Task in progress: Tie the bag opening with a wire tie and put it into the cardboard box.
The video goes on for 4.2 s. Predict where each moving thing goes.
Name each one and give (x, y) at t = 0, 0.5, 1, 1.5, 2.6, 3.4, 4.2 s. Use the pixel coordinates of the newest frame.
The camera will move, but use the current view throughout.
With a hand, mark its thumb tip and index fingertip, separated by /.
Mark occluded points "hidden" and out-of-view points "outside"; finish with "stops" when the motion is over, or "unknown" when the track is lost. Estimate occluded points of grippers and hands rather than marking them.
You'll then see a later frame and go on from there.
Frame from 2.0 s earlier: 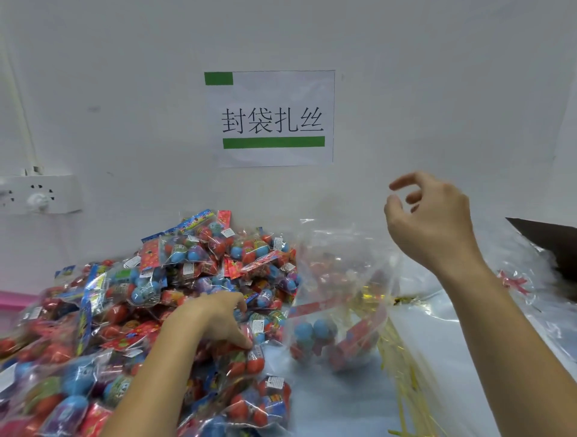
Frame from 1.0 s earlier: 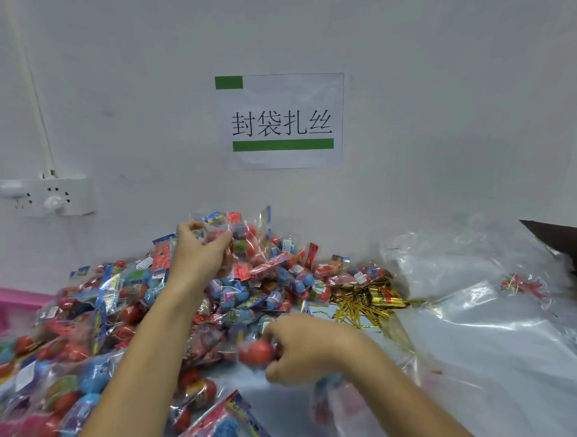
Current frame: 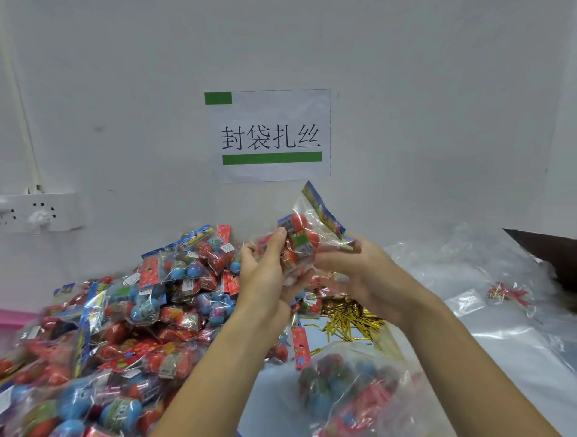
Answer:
large clear plastic bag: (361, 392) (361, 392) (361, 392) (398, 415) (319, 346) (329, 352) (321, 362)
packet of toy eggs: (302, 232) (333, 247) (406, 224) (393, 228) (362, 291) (377, 266) (364, 310)
packet of toy eggs: (323, 254) (340, 262) (406, 236) (395, 242) (373, 321) (387, 288) (380, 333)
left hand: (285, 229)/(279, 237) (329, 234)/(313, 223) (415, 291)/(401, 275) (386, 369)/(381, 371) (298, 268)/(316, 259) (303, 294)/(312, 300) (291, 327)/(343, 279)
right hand: (312, 262)/(306, 246) (341, 245)/(327, 235) (404, 220)/(396, 216) (397, 224)/(392, 222) (354, 310)/(342, 270) (373, 275)/(373, 249) (371, 302)/(358, 286)

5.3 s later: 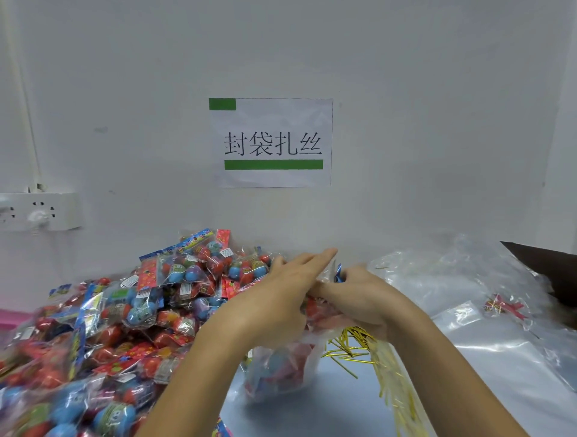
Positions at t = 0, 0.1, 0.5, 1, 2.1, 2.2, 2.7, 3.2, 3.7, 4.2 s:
large clear plastic bag: (284, 360) (284, 362) (280, 360) (290, 354) (294, 344) (290, 346) (294, 320) (310, 319) (313, 336) (319, 348)
packet of toy eggs: (320, 305) (318, 302) (310, 306) (316, 303) (303, 310) (300, 315) (288, 284) hidden hidden hidden
left hand: (291, 305)/(339, 244) (292, 297)/(334, 241) (295, 265)/(305, 271) (319, 261)/(330, 268) (307, 332)/(318, 277) (297, 335)/(314, 287) (290, 297)/(300, 263) (293, 270)/(282, 248) (310, 248)/(329, 265) (316, 300)/(312, 303)
right hand: (297, 291)/(307, 304) (294, 305)/(303, 316) (285, 310)/(291, 313) (302, 295)/(294, 307) (301, 307)/(286, 309) (297, 312)/(284, 321) (339, 297)/(335, 317) (353, 258)/(337, 264) (325, 272)/(319, 276) (343, 295)/(338, 300)

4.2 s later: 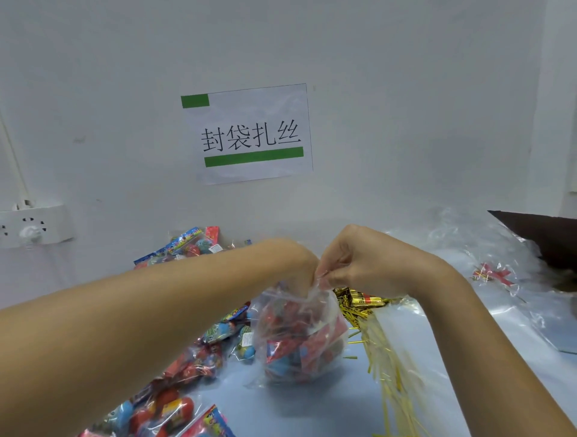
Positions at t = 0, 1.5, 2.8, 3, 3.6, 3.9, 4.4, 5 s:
large clear plastic bag: (300, 332) (298, 335) (317, 318) (310, 312) (298, 302) (304, 293) (316, 300) (309, 312)
left hand: (299, 286)/(296, 289) (289, 299)/(294, 298) (305, 255)/(301, 257) (270, 265)/(262, 265) (259, 224)/(260, 230) (268, 215)/(272, 215) (286, 232)/(259, 200) (309, 262)/(301, 275)
right hand: (317, 279)/(311, 284) (318, 287)/(320, 294) (325, 264)/(323, 272) (332, 255)/(331, 260) (330, 228)/(329, 228) (340, 219)/(338, 220) (336, 232)/(335, 231) (321, 218)/(324, 198)

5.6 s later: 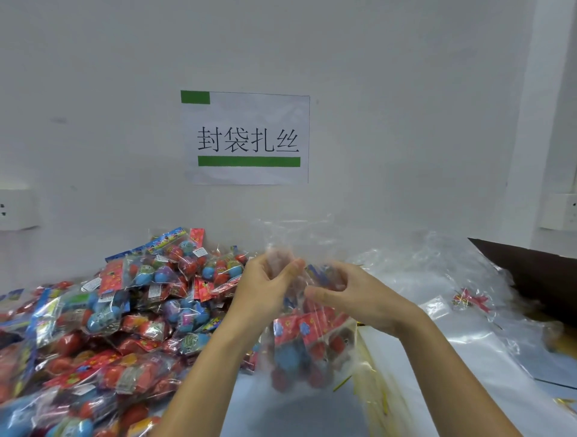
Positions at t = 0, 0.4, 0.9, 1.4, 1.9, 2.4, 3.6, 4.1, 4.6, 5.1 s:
large clear plastic bag: (305, 320) (305, 327) (301, 325) (301, 332) (303, 337) (306, 348) (296, 334) (307, 340) (285, 340) (288, 369)
left hand: (302, 258)/(304, 272) (303, 259)/(314, 268) (296, 256)/(314, 258) (297, 260)/(318, 263) (300, 253)/(320, 256) (310, 284)/(333, 268) (292, 250)/(305, 263) (289, 255)/(311, 261) (292, 267)/(308, 271) (288, 276)/(298, 283)
right hand: (301, 286)/(302, 279) (294, 281)/(323, 304) (300, 264)/(283, 264) (304, 279)/(299, 282) (298, 263)/(303, 273) (309, 259)/(313, 273) (264, 337)/(265, 311) (285, 328)/(280, 320) (277, 305)/(270, 277) (270, 320)/(270, 322)

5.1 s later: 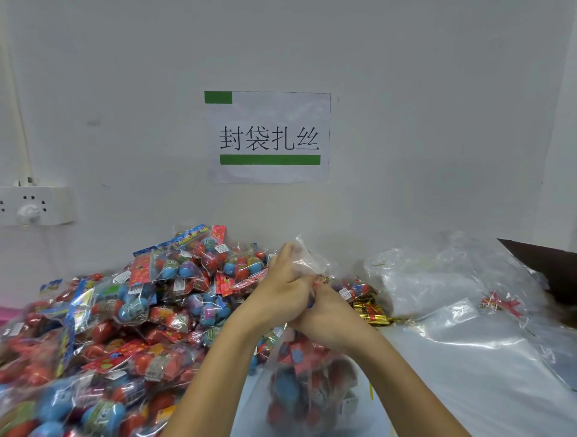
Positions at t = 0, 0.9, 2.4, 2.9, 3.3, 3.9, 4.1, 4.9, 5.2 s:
large clear plastic bag: (308, 365) (317, 334) (338, 273) (330, 305) (349, 308) (341, 338) (335, 337) (305, 329) (303, 323)
left hand: (309, 273)/(319, 280) (360, 306)/(335, 272) (336, 268)/(323, 250) (329, 279)/(349, 305) (383, 324)/(360, 261) (316, 355)/(324, 325) (328, 284)/(328, 258) (304, 231)/(305, 245) (306, 228)/(306, 237)
right hand: (291, 317)/(290, 319) (315, 273)/(301, 289) (367, 249)/(366, 239) (348, 214)/(340, 265) (367, 225)/(358, 262) (320, 251)/(346, 291) (318, 250)/(329, 297) (289, 267)/(278, 269) (296, 252)/(278, 265)

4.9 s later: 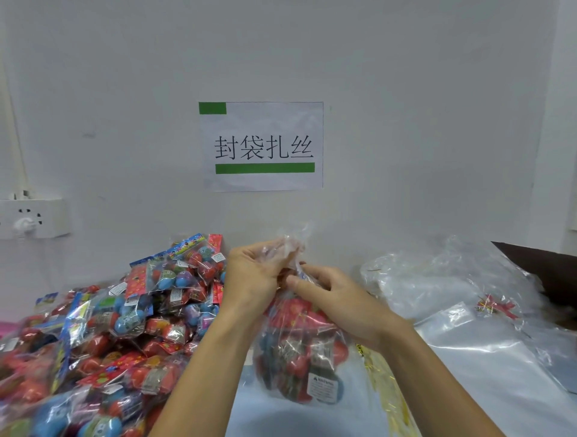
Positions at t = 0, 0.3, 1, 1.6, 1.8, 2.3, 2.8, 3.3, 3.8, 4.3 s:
large clear plastic bag: (300, 338) (299, 332) (294, 326) (257, 310) (254, 312) (261, 315) (291, 330) (297, 323) (296, 342) (309, 326)
gold wire twist tie: hidden hidden hidden hidden (333, 357) (344, 331) (306, 275) (307, 270) (305, 276) (314, 263)
left hand: (298, 240)/(299, 253) (300, 237)/(300, 246) (307, 255)/(315, 264) (252, 247)/(252, 252) (251, 246)/(249, 250) (261, 247)/(260, 253) (298, 264)/(301, 273) (305, 257)/(312, 258) (305, 271)/(302, 282) (306, 257)/(308, 259)
right hand: (284, 276)/(273, 279) (291, 261)/(273, 274) (296, 259)/(281, 275) (345, 338)/(341, 350) (336, 347)/(338, 355) (351, 327)/(347, 338) (316, 270)/(315, 286) (313, 261)/(312, 268) (312, 271)/(312, 281) (327, 270)/(328, 292)

